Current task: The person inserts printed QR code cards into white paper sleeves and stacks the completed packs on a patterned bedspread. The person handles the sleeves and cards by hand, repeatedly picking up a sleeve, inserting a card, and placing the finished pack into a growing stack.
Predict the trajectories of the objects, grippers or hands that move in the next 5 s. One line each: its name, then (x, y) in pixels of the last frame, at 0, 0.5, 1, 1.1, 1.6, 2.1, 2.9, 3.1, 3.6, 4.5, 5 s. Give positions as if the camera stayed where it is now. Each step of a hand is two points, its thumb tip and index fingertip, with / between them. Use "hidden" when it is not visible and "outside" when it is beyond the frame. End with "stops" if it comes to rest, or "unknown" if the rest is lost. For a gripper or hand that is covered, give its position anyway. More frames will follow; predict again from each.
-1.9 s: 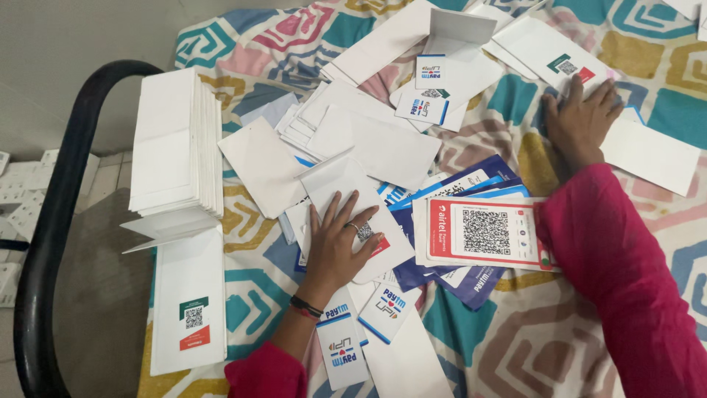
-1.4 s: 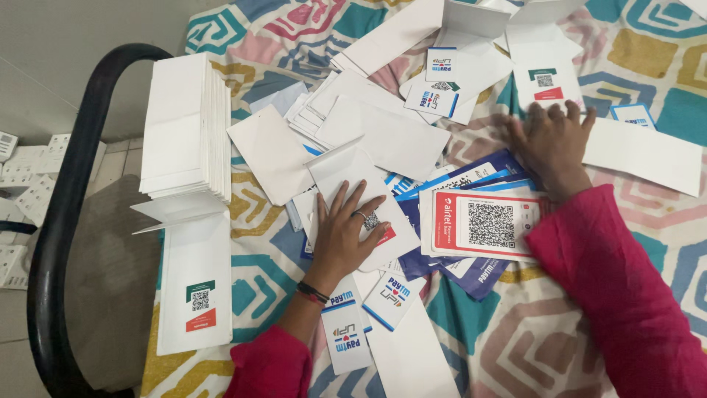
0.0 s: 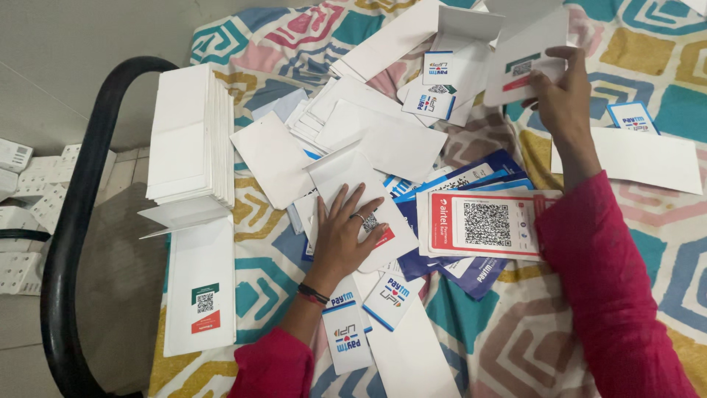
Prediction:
white folded card with green and red QR label: (527, 51) (364, 116) (316, 138) (298, 138) (266, 210) (226, 291) (196, 291) (192, 291) (193, 288) (189, 273) (189, 266)
left hand: (385, 228)/(381, 201) (349, 217)/(300, 180) (293, 189)/(310, 180) (279, 185)/(298, 174) (275, 261)/(281, 235) (216, 322)/(210, 302) (137, 318)/(153, 314) (154, 305)/(165, 297) (181, 301)/(176, 286) (242, 301)/(183, 274) (240, 288)/(204, 256)
right hand: (536, 73)/(551, 53) (391, 160)/(379, 157) (345, 209)/(337, 178) (344, 209)/(333, 174) (327, 233)/(314, 202) (301, 324)/(270, 290) (257, 321)/(221, 294) (255, 322)/(224, 292) (254, 318)/(222, 293) (253, 315)/(228, 284) (252, 312)/(225, 285)

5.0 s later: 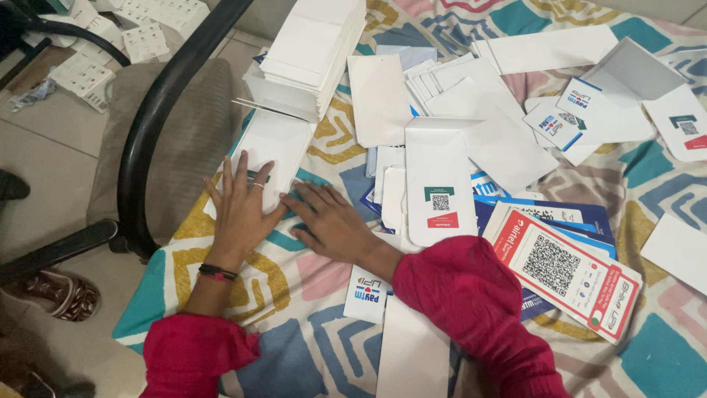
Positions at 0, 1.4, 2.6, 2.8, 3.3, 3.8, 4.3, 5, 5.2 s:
white folded card with green and red QR label: (270, 159) (279, 177) (279, 177) hidden hidden hidden hidden hidden hidden
white folded card with green and red QR label: (440, 182) (448, 176) (285, 203) (270, 188) (275, 198) (269, 188) (277, 179) (274, 180) (272, 182)
left hand: (286, 204)/(272, 160) (444, 252)/(448, 216) (247, 146)/(230, 123) (253, 150)/(238, 125) (257, 154)/(240, 132) (253, 162)/(238, 137) (274, 167)/(261, 140) (262, 161)/(255, 139) (262, 160)/(260, 141)
right hand: (291, 230)/(282, 194) (486, 236)/(485, 210) (306, 221)/(304, 213) (287, 215)/(287, 202) (296, 271)/(306, 240) (279, 264)/(297, 240) (278, 250)/(292, 221) (293, 230)/(308, 214) (290, 230)/(307, 220)

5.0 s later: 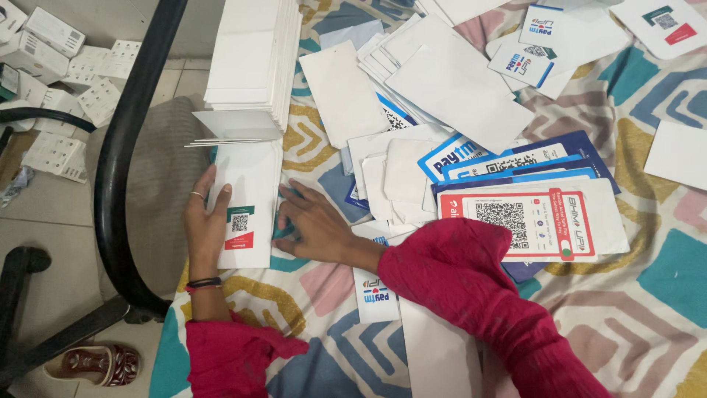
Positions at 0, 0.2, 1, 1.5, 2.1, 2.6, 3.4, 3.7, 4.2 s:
red Airtel QR card with white backing sheets: (519, 224) (519, 224) (519, 224) (519, 224) (519, 224) (505, 220) (504, 218) (585, 124) (455, 205)
left hand: (228, 188)/(213, 168) (226, 187)/(219, 168) (227, 185)/(208, 165) (214, 184)/(213, 174) (205, 185)/(198, 177) (442, 252)/(433, 191) (421, 224)/(442, 199) (432, 228)/(437, 189) (413, 223)/(416, 204)
right hand: (280, 247)/(290, 227) (277, 248)/(291, 233) (274, 248)/(283, 232) (273, 249)/(287, 238) (295, 222)/(291, 203) (498, 225)/(504, 172) (514, 217)/(522, 169) (630, 132)/(636, 127) (491, 209)/(490, 180)

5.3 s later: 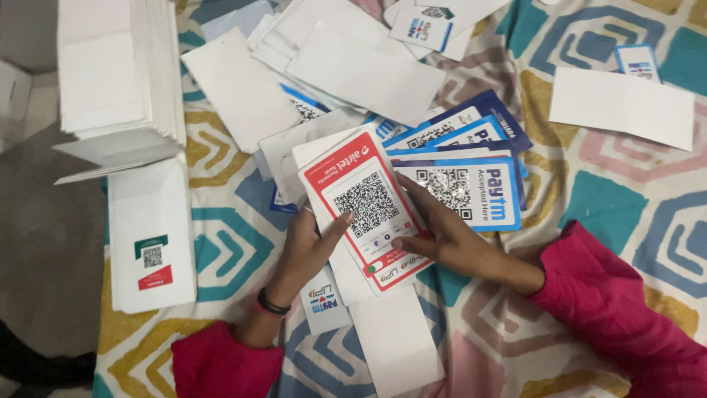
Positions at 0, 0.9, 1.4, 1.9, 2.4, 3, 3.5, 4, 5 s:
red Airtel QR card with white backing sheets: (367, 210) (358, 222) (358, 222) (358, 222) (377, 265) (406, 297) stops
pale blue-grey envelope: (235, 22) (235, 22) (252, 26) hidden hidden (343, 52) (348, 58) (347, 49) (233, 68)
cream-white paper sleeve: (240, 88) (240, 88) (269, 77) hidden hidden hidden hidden hidden hidden
loose pile of white paper sleeves: (296, 42) (296, 42) (310, 39) (389, 68) (389, 74) (394, 80) (401, 77) (428, 70) (445, 72)
plain white folded paper sleeves: (365, 71) (365, 71) (365, 71) (422, 69) (418, 71) (418, 88) (419, 185) (398, 157) (398, 157)
left hand: (348, 217)/(343, 205) (299, 173)/(250, 130) (312, 92)/(276, 59) (422, 136)/(381, 93) (348, 221)/(298, 170) (365, 220)/(349, 186) (343, 115)/(336, 99) (340, 114)/(346, 110) (195, 86)/(148, 55)
right hand: (397, 245)/(396, 178) (429, 212)/(426, 157) (423, 205)/(423, 157) (441, 172)/(442, 155) (431, 174)/(446, 158) (390, 128)/(391, 83) (386, 149)/(388, 95) (418, 103)/(420, 70) (289, 130)/(287, 100)

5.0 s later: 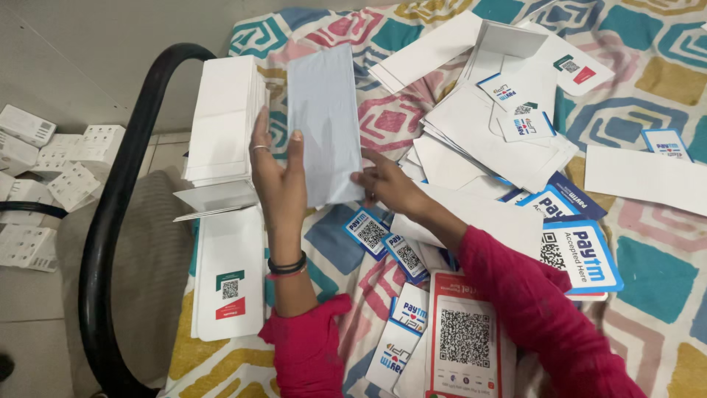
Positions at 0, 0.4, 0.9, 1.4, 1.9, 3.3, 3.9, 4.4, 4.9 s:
pale blue-grey envelope: (325, 126) (301, 125) (304, 123) (307, 125) (303, 129) (310, 138) stops
plain white folded paper sleeves: (481, 221) (481, 221) (481, 221) (481, 221) (481, 221) (473, 176) (468, 199) (433, 182) (435, 166)
left hand: (296, 138)/(266, 115) (279, 146)/(267, 127) (287, 166)/(277, 153) (294, 174)/(275, 164) (321, 167)/(308, 164) (420, 185)/(389, 156) (412, 175)/(409, 171) (401, 178)/(340, 159) (405, 178)/(352, 151)
right hand: (356, 177)/(354, 153) (325, 167)/(323, 149) (332, 159)/(331, 144) (327, 163)/(335, 155) (325, 175)/(330, 163) (437, 201)/(428, 188) (448, 184)/(446, 169) (491, 166)/(492, 151) (417, 215)/(417, 188)

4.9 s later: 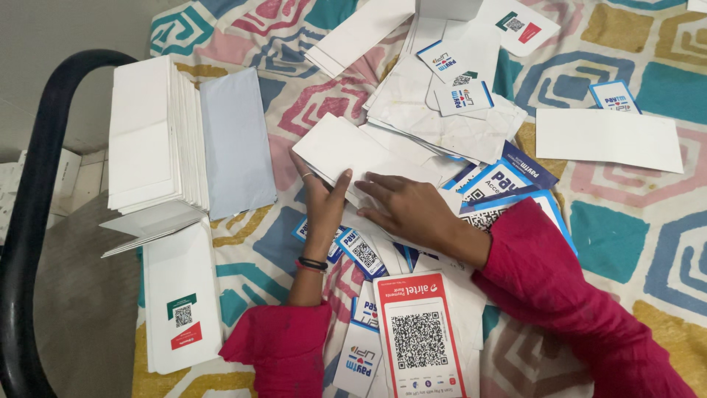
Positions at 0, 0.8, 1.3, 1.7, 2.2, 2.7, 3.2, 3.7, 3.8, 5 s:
plain white folded paper sleeves: (359, 166) (353, 128) (308, 90) (241, 116) (232, 130) (231, 130) (233, 130) (233, 126) (235, 126) (240, 133)
left hand: (350, 173)/(292, 151) (354, 176)/(323, 153) (317, 170)/(261, 139) (275, 194)/(222, 182) (284, 192)/(238, 180) (286, 198)/(248, 175) (285, 203)/(249, 176) (286, 205)/(250, 178) (286, 205)/(251, 179) (383, 207)/(364, 173)
right hand: (364, 211)/(361, 182) (378, 187)/(399, 136) (369, 152)/(369, 111) (280, 145)/(277, 113) (267, 159)/(272, 128) (256, 173)/(257, 148) (258, 176)/(251, 156) (256, 176)/(245, 157) (255, 177)/(243, 151) (421, 139)/(413, 127)

